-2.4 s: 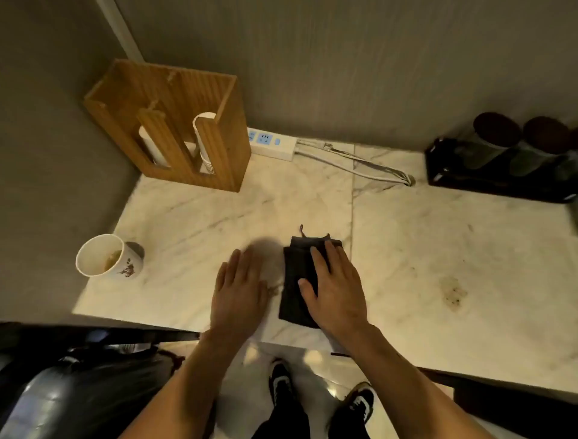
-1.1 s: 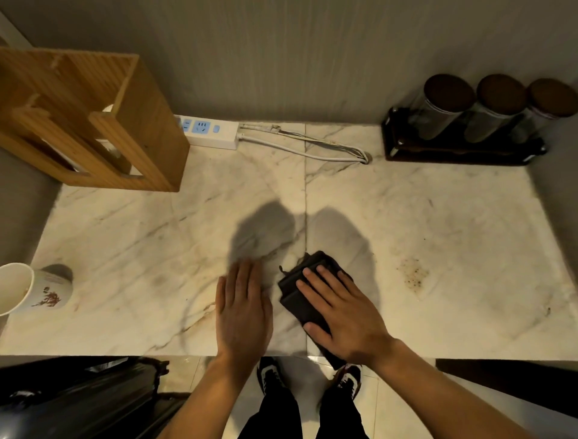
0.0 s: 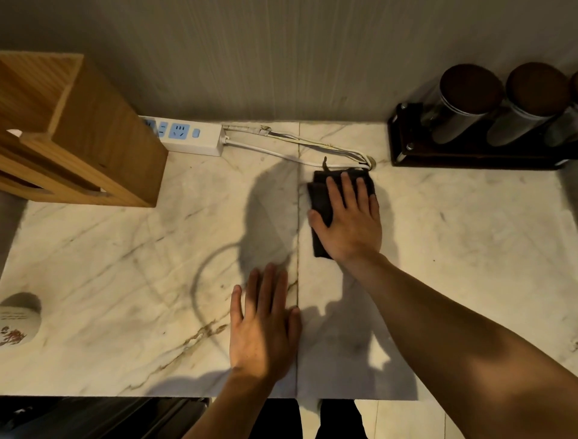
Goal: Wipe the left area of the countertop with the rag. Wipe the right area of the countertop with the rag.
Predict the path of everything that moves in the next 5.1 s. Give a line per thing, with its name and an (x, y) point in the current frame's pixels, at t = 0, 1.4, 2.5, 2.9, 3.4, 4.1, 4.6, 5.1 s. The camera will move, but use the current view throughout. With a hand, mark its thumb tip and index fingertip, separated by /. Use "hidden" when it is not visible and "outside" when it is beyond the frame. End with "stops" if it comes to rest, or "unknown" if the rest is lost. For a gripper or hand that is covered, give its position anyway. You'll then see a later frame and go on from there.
dark rag: (340, 210) (381, 343) (412, 288) (414, 227) (437, 213) (467, 301) (491, 360) (512, 352)
left hand: (291, 310)/(279, 274) (293, 310)/(279, 277) (335, 292)/(318, 262) (336, 292)/(316, 260) (335, 292)/(315, 260) (337, 293)/(318, 258) (342, 295)/(328, 259) (396, 300)/(373, 263)
right hand: (314, 209)/(333, 178) (356, 345)/(375, 308) (404, 303)/(391, 263) (397, 231)/(399, 197) (419, 204)/(447, 187) (452, 288)/(493, 286) (461, 350)/(489, 320) (501, 374)/(488, 325)

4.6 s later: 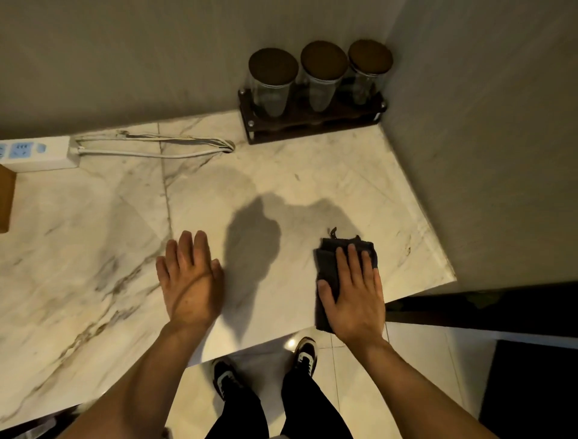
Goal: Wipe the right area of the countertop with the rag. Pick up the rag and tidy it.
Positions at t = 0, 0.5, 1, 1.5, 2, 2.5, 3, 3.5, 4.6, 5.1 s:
dark rag: (346, 279) (363, 268) (355, 230) (345, 189) (352, 163) (368, 169) (381, 197) (401, 235) (359, 345) (249, 373)
left hand: (217, 263)/(199, 236) (263, 253)/(243, 230) (263, 257)/(243, 232) (263, 255)/(243, 232) (262, 258)/(243, 232) (262, 258)/(243, 232) (263, 255)/(244, 230) (264, 254)/(244, 229) (253, 293)/(248, 266) (206, 312)/(209, 328)
right hand: (322, 278)/(342, 249) (360, 289)/(343, 253) (353, 249)/(334, 217) (338, 202)/(327, 173) (336, 161)/(345, 138) (348, 164)/(375, 149) (365, 191)/(391, 175) (389, 228)/(410, 211) (364, 322)/(341, 319) (247, 323)/(208, 347)

